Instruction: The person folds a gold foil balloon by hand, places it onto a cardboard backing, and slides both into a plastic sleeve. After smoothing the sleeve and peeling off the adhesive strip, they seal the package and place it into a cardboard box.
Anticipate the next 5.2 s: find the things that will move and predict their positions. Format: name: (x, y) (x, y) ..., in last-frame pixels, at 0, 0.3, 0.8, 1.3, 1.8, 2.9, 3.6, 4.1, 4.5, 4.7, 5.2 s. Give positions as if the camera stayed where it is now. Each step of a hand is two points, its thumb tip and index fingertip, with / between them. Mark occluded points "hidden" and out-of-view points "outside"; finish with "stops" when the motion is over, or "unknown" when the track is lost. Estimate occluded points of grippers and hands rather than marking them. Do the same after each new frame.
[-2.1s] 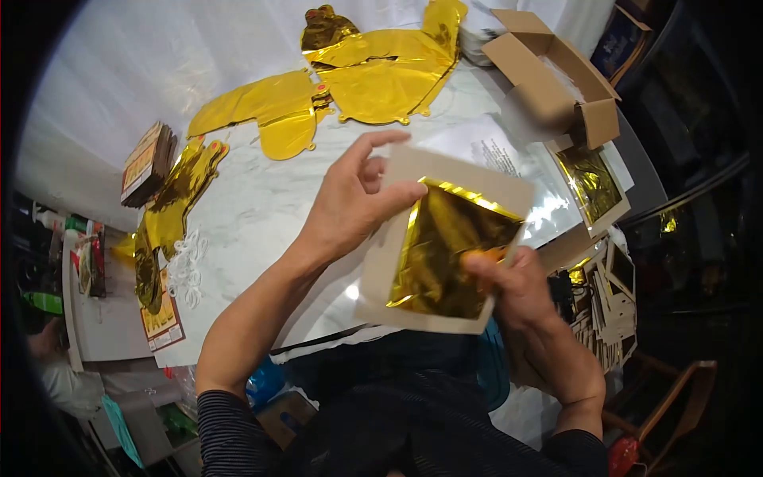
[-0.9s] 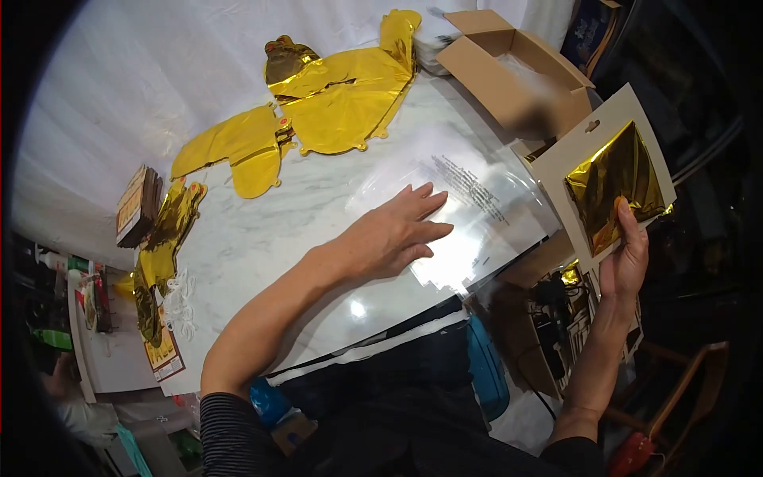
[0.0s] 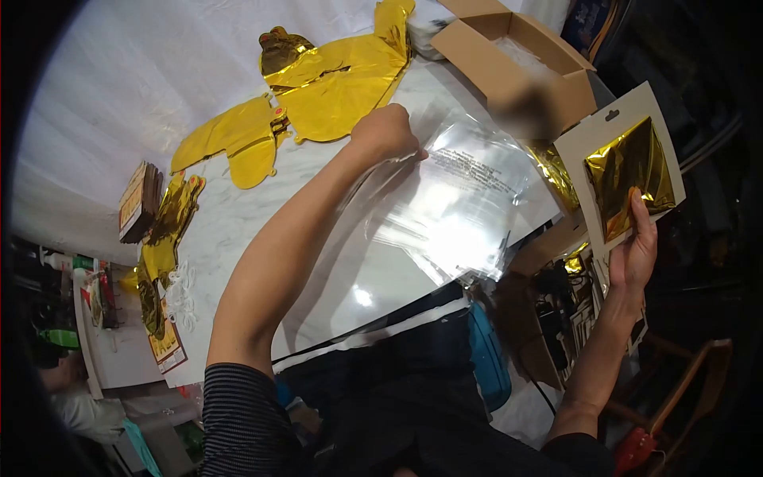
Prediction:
folded gold foil balloon on cardboard backing: (625, 174) (624, 182) (631, 184) (620, 184) (617, 183) (613, 185) (610, 190) (473, 193) (361, 240) (347, 245) (324, 249)
clear plastic sleeve with warning text: hidden hidden hidden hidden hidden (492, 170) (468, 158) (219, 220) (261, 263) (257, 263) (254, 255)
stack of clear plastic sleeves: (463, 197) (463, 188) (455, 161) (397, 178) stops
left hand: (420, 157)/(396, 139) (409, 155)/(386, 148) (410, 140)/(374, 129) (472, 179)/(460, 176) (468, 172)/(460, 169) (463, 169)/(456, 169) (463, 175)/(463, 173) (215, 250)/(212, 240) (268, 270)/(260, 246) (262, 265)/(258, 241) (260, 242)/(251, 219)
right hand: (638, 198)/(634, 180) (639, 203)/(634, 187) (642, 206)/(638, 190) (635, 207)/(630, 190) (629, 206)/(625, 191) (625, 208)/(620, 192) (623, 215)/(618, 197) (503, 220)/(497, 200) (382, 258)/(384, 241) (364, 262)/(368, 247) (335, 262)/(340, 250)

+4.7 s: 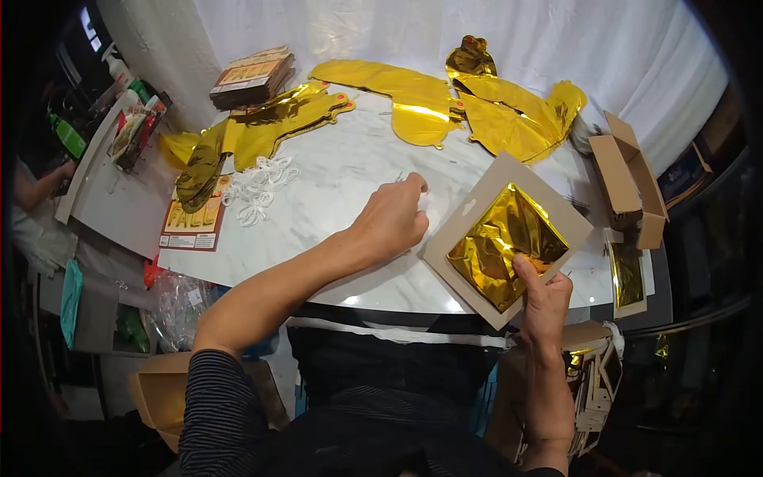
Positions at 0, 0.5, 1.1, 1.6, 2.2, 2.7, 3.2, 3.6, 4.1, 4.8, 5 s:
folded gold foil balloon on cardboard backing: (508, 242) (478, 235) (471, 224) (471, 214) (473, 217) (472, 232) (467, 247) (466, 241) (475, 236) (476, 223) (462, 209)
clear plastic sleeve with warning text: (408, 209) (406, 201) (402, 184) (402, 171) (419, 188) (418, 200) (417, 209) (422, 204) (436, 201) (434, 199) (444, 193)
left hand: (415, 213)/(420, 191) (427, 193)/(427, 170) (434, 153)/(429, 147) (445, 131)/(440, 131) (441, 193)/(443, 182) (445, 210)/(447, 196) (440, 226)/(454, 205) (434, 215)/(438, 200) (468, 212)/(473, 200) (464, 211)/(470, 193) (475, 218)/(481, 201)
right hand: (519, 261)/(518, 253) (487, 249)/(487, 243) (484, 233)/(484, 229) (485, 225)/(484, 220) (482, 225)/(482, 222) (479, 234)/(477, 230) (492, 263)/(485, 274) (488, 265)/(481, 273) (487, 260)/(478, 268) (484, 254)/(475, 263) (486, 248)/(478, 255)

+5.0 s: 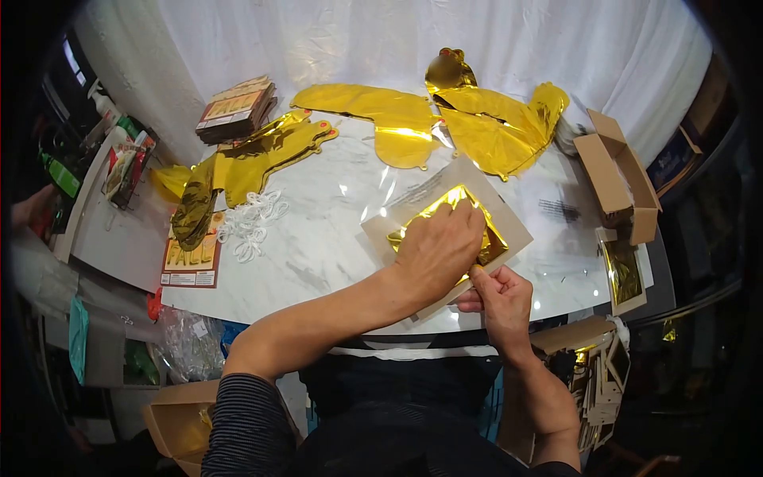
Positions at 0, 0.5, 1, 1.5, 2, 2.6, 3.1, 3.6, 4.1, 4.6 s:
folded gold foil balloon on cardboard backing: (448, 231) (441, 225) (437, 246) (408, 295) (401, 308) (400, 305) (408, 307) (404, 312) (413, 309) (414, 310)
clear plastic sleeve with warning text: (429, 218) (427, 219) (428, 240) (406, 289) (400, 301) (399, 299) (407, 302) (403, 307) (412, 304) (413, 305)
left hand: (461, 240)/(465, 223) (449, 248)/(451, 235) (432, 249)/(440, 230) (402, 307)/(417, 297) (393, 398)/(397, 390) (395, 339)/(410, 349) (397, 350)/(410, 356) (400, 352)/(411, 356) stops
right hand: (475, 267)/(468, 274) (469, 263)/(461, 269) (471, 268)/(462, 263) (452, 331)/(443, 326) (446, 349)/(435, 348) (446, 341)/(442, 337) (450, 347)/(452, 342) (446, 350)/(447, 340) (459, 347)/(457, 340) (461, 350)/(463, 340)

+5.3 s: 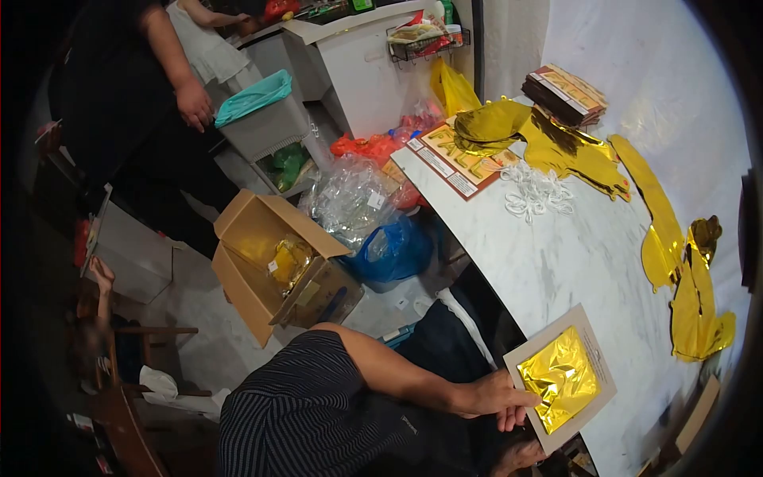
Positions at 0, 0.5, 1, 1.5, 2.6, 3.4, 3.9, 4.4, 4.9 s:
left hand: (541, 397)/(533, 408) (539, 400)/(532, 409) (539, 401)/(533, 408) (536, 398)/(527, 407) (520, 396)/(521, 395) (529, 392)/(533, 391) (530, 390)/(534, 392) (529, 393)/(528, 398) (523, 389)/(526, 392)
right hand: (533, 430)/(542, 429) (536, 426)/(548, 419) (535, 430)/(550, 418) (540, 431)/(538, 423) (539, 424)/(543, 415) (538, 423)/(538, 410) (534, 427)/(542, 413) (543, 425)/(532, 417) (546, 426)/(540, 417)

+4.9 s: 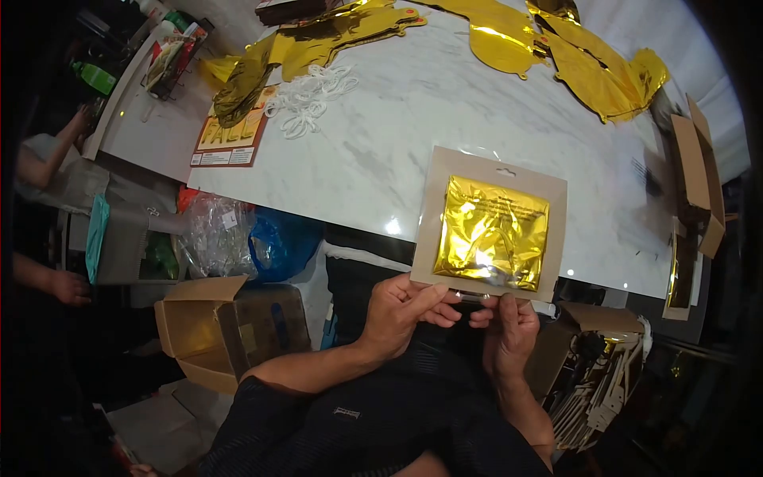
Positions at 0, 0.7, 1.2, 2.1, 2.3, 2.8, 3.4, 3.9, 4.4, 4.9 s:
left hand: (438, 287)/(450, 285) (428, 343)/(433, 332) (497, 145)/(484, 138) (520, 144)/(518, 153) (497, 155)/(496, 149) (502, 148)/(512, 150) (506, 149)/(505, 148) (524, 143)/(499, 156) (505, 144)/(509, 159) (501, 162)/(503, 166)
right hand: (510, 298)/(496, 293) (515, 300)/(506, 298) (513, 290)/(504, 278) (522, 282)/(510, 288) (523, 282)/(512, 279) (525, 278)/(517, 273) (521, 280)/(512, 277) (520, 283)/(512, 277) (512, 287)/(502, 283) (510, 293)/(500, 293)

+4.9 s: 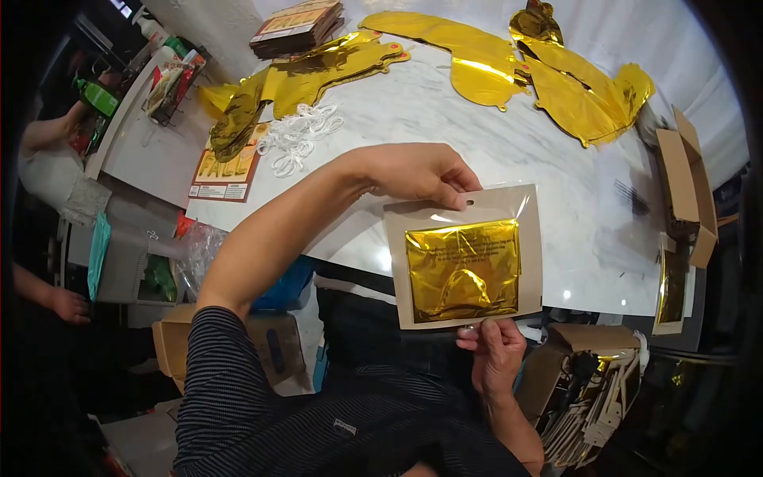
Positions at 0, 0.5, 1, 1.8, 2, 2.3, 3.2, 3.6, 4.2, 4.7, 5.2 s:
folded gold foil balloon on cardboard backing: (464, 266) (461, 269) (458, 264) (450, 261) (450, 259) (459, 237) (451, 209) (457, 204) stops
clear plastic sleeve with warning text: (464, 265) (461, 268) (458, 264) (450, 261) (450, 259) (459, 237) (452, 216) (457, 210) stops
left hand: (473, 200)/(478, 202) (469, 189)/(469, 193) (457, 210)/(463, 191) (459, 193)/(464, 197) (468, 184)/(477, 187) (484, 167)/(472, 175) (477, 263)/(495, 243) (478, 255)/(501, 239) (476, 294)/(500, 251) (435, 267)/(447, 237) (432, 259)/(436, 245)
right hand: (489, 322)/(479, 322) (494, 322)/(487, 320) (478, 319)/(467, 322) (475, 318)/(467, 319) (474, 314)/(463, 319) (485, 297)/(463, 313) (499, 294)/(501, 273) (498, 298)/(503, 278) (621, 238)/(623, 229) (683, 169)/(680, 164) (696, 189)/(695, 195)

